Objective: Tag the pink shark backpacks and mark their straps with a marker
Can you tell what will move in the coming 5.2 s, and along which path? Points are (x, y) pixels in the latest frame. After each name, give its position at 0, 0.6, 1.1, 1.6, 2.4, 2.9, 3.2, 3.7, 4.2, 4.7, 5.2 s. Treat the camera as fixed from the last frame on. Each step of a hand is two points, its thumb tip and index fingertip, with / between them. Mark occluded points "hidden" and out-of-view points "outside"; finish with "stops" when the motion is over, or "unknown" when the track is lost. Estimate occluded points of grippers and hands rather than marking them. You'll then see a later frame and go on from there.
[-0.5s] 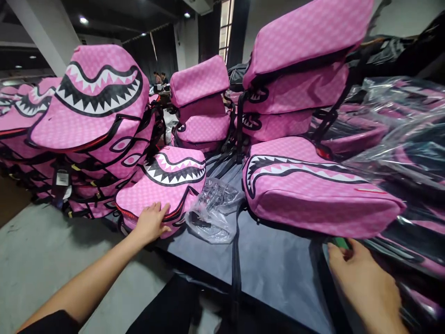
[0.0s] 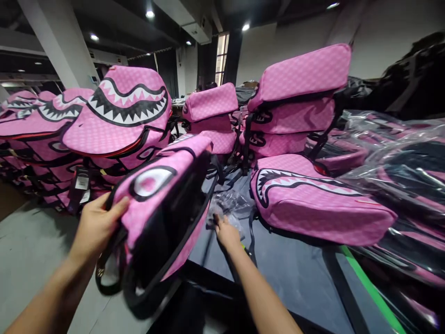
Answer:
pink shark backpack: (163, 213) (196, 273) (187, 276) (194, 265) (198, 266) (191, 256) (188, 251) stops
green marker with black end: hidden hidden (227, 310) (213, 277) (241, 295) (252, 266) (250, 263) (248, 259) (246, 260) (245, 257) (244, 252)
left hand: (146, 200)/(143, 194) (139, 283)/(144, 268) (192, 274)/(195, 249) (195, 260)/(199, 262) (220, 232)/(211, 218) (222, 254)/(220, 251) (221, 255)/(218, 252) stops
right hand: (216, 225)/(217, 214) (267, 244)/(266, 229) (221, 266)/(224, 246) (214, 264)/(199, 258) (234, 280)/(239, 267) (235, 251)/(234, 254) (233, 250)/(231, 253) (231, 248)/(230, 253) (230, 248)/(230, 252) (230, 246)/(229, 251) (228, 245)/(228, 249)

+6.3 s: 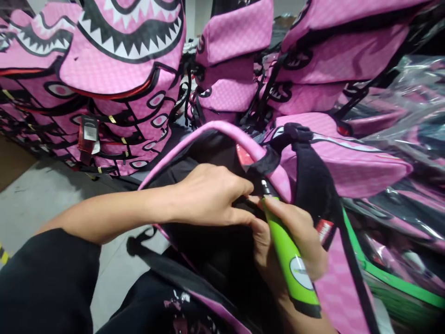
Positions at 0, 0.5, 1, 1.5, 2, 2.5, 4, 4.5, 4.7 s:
pink shark backpack: (243, 237) (235, 251) (234, 244) (227, 239) (226, 237) (226, 236) (227, 237) (230, 239) (229, 243)
green marker with black end: (289, 252) (235, 239) (240, 232) (235, 209) (229, 210) (237, 214) (233, 213) (236, 215) (222, 213)
left hand: (254, 218)/(233, 203) (218, 204)/(237, 175) (218, 208)/(242, 180) (219, 199)/(232, 179) (216, 195)/(230, 178) (225, 190)/(237, 181) (223, 192)/(237, 181) (210, 201)/(229, 174) (204, 204)/(223, 170)
right hand: (250, 216)/(259, 200) (228, 226)/(225, 214) (231, 228)/(232, 210) (226, 211)/(223, 205) (222, 208)/(220, 204) (227, 211)/(227, 208) (225, 209)/(225, 206) (225, 211)/(225, 208) (217, 210)/(215, 207)

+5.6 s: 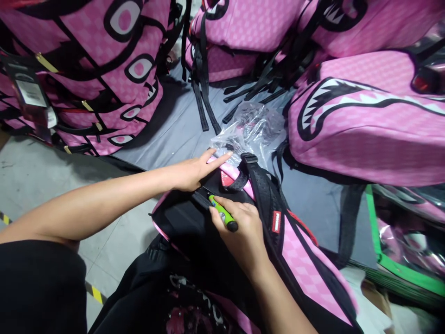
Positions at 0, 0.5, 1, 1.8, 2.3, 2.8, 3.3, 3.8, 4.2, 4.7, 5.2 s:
pink shark backpack: (240, 249) (235, 241) (229, 237) (228, 235) (226, 236) (227, 234) (225, 240) (223, 237) (221, 221) (232, 211) (220, 239)
green marker with black end: (222, 212) (209, 203) (205, 201) (208, 199) (209, 199) (208, 199) (205, 197) (249, 146) (237, 149) (241, 157) (251, 172)
left hand: (195, 182)/(231, 153) (190, 179)/(219, 151) (193, 177)/(219, 152) (192, 177)/(219, 153) (194, 177)/(218, 153) (195, 177)/(219, 153) (190, 178)/(217, 152) (180, 190)/(208, 163) (184, 184)/(210, 158) (182, 182)/(210, 157) (191, 187)/(208, 153)
right hand: (216, 208)/(214, 201) (199, 199)/(197, 192) (198, 198)/(197, 190) (200, 199)/(199, 193) (200, 198)/(197, 193) (200, 197)/(197, 192) (198, 196)/(196, 190) (252, 157)/(243, 148) (244, 148)/(241, 148) (242, 147)/(240, 150) (231, 168)/(229, 168)

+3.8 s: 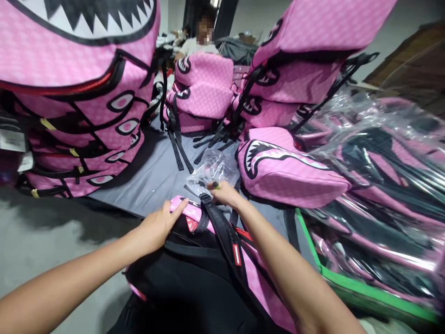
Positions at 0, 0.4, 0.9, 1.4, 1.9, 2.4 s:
pink shark backpack: (205, 274) (202, 256) (210, 245) (202, 276) (198, 288) (192, 286)
green marker with black end: (216, 186) (208, 186) (211, 194) (219, 209) (184, 243) (174, 244)
small black tag: hidden hidden hidden (195, 209) (174, 239) hidden
left hand: (163, 228)/(187, 201) (166, 222)/(188, 197) (163, 220)/(187, 196) (173, 224)/(186, 193) (170, 247)/(163, 210) (168, 243)/(161, 208)
right hand: (219, 195)/(212, 187) (213, 186)/(211, 185) (212, 185)/(210, 186) (205, 207)/(203, 206) (189, 241)/(185, 243) (182, 238)/(179, 238)

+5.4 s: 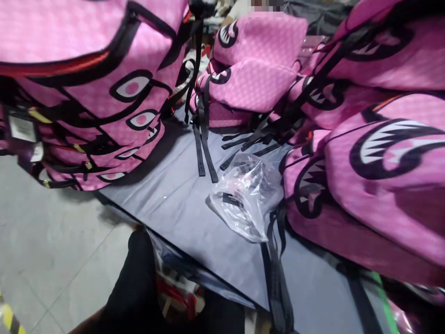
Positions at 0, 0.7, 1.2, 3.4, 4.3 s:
pink shark backpack: (83, 42) (83, 42) outside (164, 211) (154, 229)
green marker with black end: hidden hidden (225, 213) (188, 274) (196, 314)

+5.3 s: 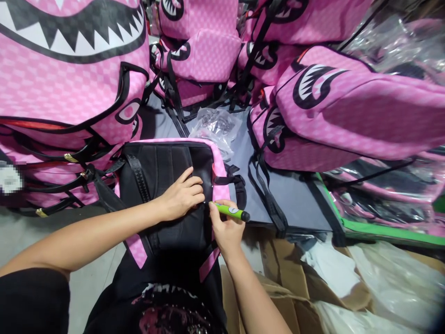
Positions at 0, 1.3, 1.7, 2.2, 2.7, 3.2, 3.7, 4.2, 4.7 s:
pink shark backpack: (170, 204) (175, 204) (173, 206) (171, 190) (172, 204) (190, 274) (198, 248) (198, 245) (195, 241)
green marker with black end: (231, 212) (229, 207) (226, 207) (226, 206) (249, 222) (240, 252) (219, 268) (233, 251) (220, 217)
left hand: (200, 202)/(198, 202) (201, 198)/(198, 199) (202, 199)/(197, 199) (199, 198)/(200, 200) (198, 208)/(196, 204) (196, 225)/(198, 210) (195, 186)/(211, 152) (197, 195)/(228, 166) (197, 186)/(217, 158)
right hand: (213, 204)/(215, 205) (211, 201)/(213, 202) (211, 200)/(213, 201) (214, 204)/(214, 203) (232, 216)/(227, 214) (215, 227)/(209, 212) (203, 241)/(197, 235) (214, 237)/(211, 216) (208, 216)/(202, 207)

